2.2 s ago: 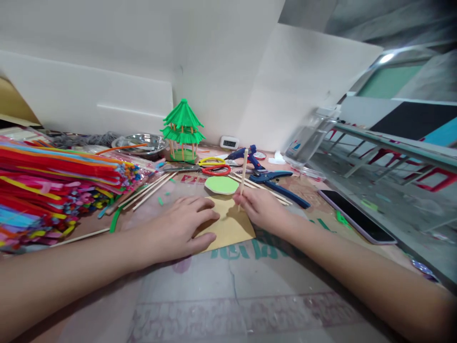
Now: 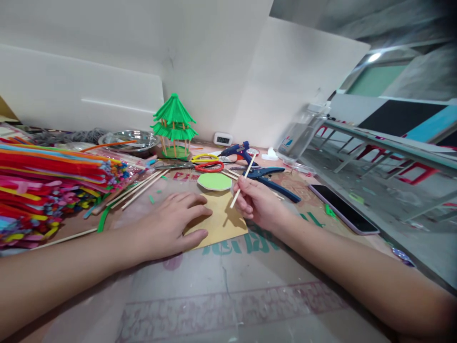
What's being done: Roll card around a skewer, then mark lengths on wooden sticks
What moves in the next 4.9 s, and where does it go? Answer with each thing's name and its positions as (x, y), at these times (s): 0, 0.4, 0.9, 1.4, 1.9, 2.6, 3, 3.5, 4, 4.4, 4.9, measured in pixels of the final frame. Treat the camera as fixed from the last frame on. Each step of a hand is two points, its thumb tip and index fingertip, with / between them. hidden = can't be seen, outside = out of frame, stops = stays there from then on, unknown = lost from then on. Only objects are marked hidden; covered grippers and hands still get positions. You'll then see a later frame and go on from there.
wooden stick: (243, 180) (237, 184) (236, 182) (238, 173) (236, 187) (232, 192) (233, 189) (233, 189) (232, 189) (234, 189) (236, 187)
left hand: (206, 232)/(210, 217) (206, 232)/(211, 217) (205, 232)/(210, 219) (205, 231)/(210, 217) (207, 215)/(209, 215) (212, 220)/(210, 225) (211, 218)/(210, 227) (212, 221)/(211, 227) (210, 219)/(212, 228) (210, 220)/(207, 224) (184, 184)/(178, 200)
right hand: (236, 176)/(234, 189) (218, 208)/(227, 217) (221, 202)/(225, 213) (224, 195)/(231, 206) (223, 191)/(225, 199) (213, 200)/(218, 211) (213, 203)/(218, 210) (214, 202)/(217, 208) (213, 204)/(216, 210) (212, 205)/(217, 210) (220, 198)/(220, 211)

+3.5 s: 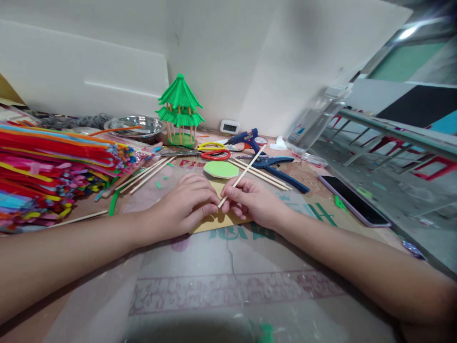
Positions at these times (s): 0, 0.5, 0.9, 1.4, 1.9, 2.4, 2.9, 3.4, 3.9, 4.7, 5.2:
wooden stick: (242, 175) (241, 176) (243, 176) (245, 174) (249, 173) (232, 179) (244, 173) (240, 165) (236, 170) (251, 169) (254, 167)
left hand: (220, 207)/(218, 213) (217, 205)/(218, 214) (217, 206)/(214, 210) (191, 170)/(185, 185) (216, 219)/(220, 211) stops
right hand: (223, 188)/(224, 195) (222, 190)/(224, 197) (220, 191)/(224, 197) (228, 185)/(228, 198) (239, 172)/(240, 187) (226, 205)/(228, 215) (233, 196)/(233, 204) (231, 193)/(234, 201) (230, 196)/(234, 203) (240, 171)/(241, 184) (264, 170)/(273, 177)

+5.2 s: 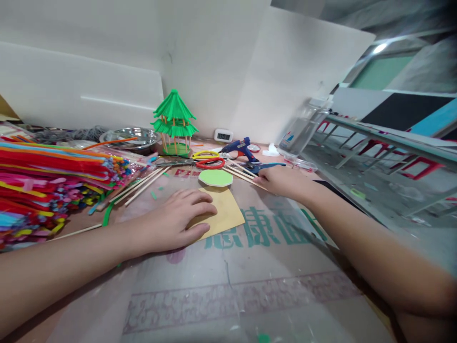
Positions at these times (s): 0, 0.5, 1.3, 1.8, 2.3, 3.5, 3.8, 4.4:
wooden stick: (147, 186) (147, 186) (212, 166) (236, 171) (238, 182) (230, 187) (234, 180) (236, 179)
right hand: (257, 176)/(266, 183) (198, 176)/(194, 177) (204, 171)/(203, 181) (232, 188)/(221, 188) (232, 173)/(222, 164) (229, 205)/(227, 211) stops

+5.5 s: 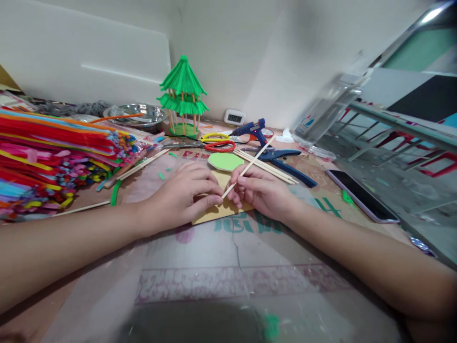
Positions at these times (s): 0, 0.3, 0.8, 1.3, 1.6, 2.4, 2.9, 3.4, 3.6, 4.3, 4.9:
wooden stick: (248, 167) (248, 167) (252, 165) (254, 167) (258, 164) (270, 164) (271, 163) (264, 161) (262, 161) (260, 154) (260, 153)
left hand: (224, 199)/(222, 202) (220, 195)/(219, 205) (219, 197)/(218, 202) (214, 191)/(211, 197) (210, 204)/(205, 215) (220, 194)/(218, 199) (219, 192)/(216, 199) (221, 215)/(231, 197) (221, 202)/(227, 199) stops
right hand: (236, 178)/(234, 182) (235, 181)/(234, 184) (235, 181)/(234, 183) (235, 186)/(234, 188) (244, 176)/(243, 180) (241, 177)/(237, 186) (243, 173)/(241, 181) (232, 194)/(239, 204) (233, 189)/(238, 198) (242, 183)/(249, 191) (242, 182)/(248, 190)

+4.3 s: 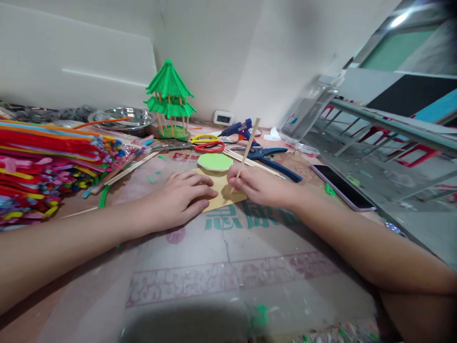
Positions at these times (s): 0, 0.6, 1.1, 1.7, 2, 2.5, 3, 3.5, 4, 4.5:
wooden stick: (246, 154) (245, 154) (249, 160) (234, 167) (231, 170) (234, 169) (244, 157) (228, 159) (225, 156) (240, 162)
left hand: (211, 203)/(217, 199) (210, 202)/(217, 199) (210, 203)/(215, 199) (209, 195)/(212, 194) (211, 198)/(210, 198) (210, 200)/(205, 208) (201, 198)/(208, 193) (206, 199)/(208, 196) stops
right hand: (230, 182)/(238, 190) (230, 182)/(236, 189) (231, 185)/(236, 193) (223, 169)/(225, 178) (222, 170)/(224, 180) (225, 174)/(223, 183) (223, 172)/(228, 180) (214, 189)/(215, 196) (217, 186)/(217, 192) (219, 187)/(219, 194)

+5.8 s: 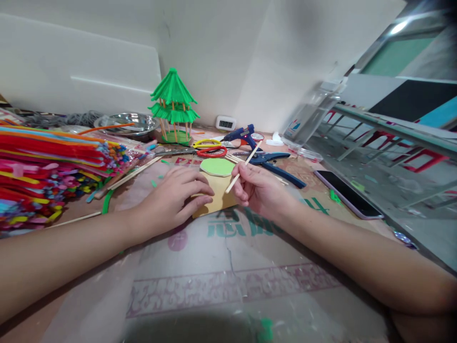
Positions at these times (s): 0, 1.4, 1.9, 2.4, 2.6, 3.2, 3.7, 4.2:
wooden stick: (243, 167) (233, 166) (230, 161) (227, 177) (234, 162) (243, 168) stops
right hand: (234, 165)/(235, 175) (221, 189)/(220, 195) (216, 193)/(217, 198) (216, 194)/(214, 200) (218, 188)/(218, 194) (236, 162)/(238, 171) (238, 169)/(239, 176) (209, 203)/(212, 210)

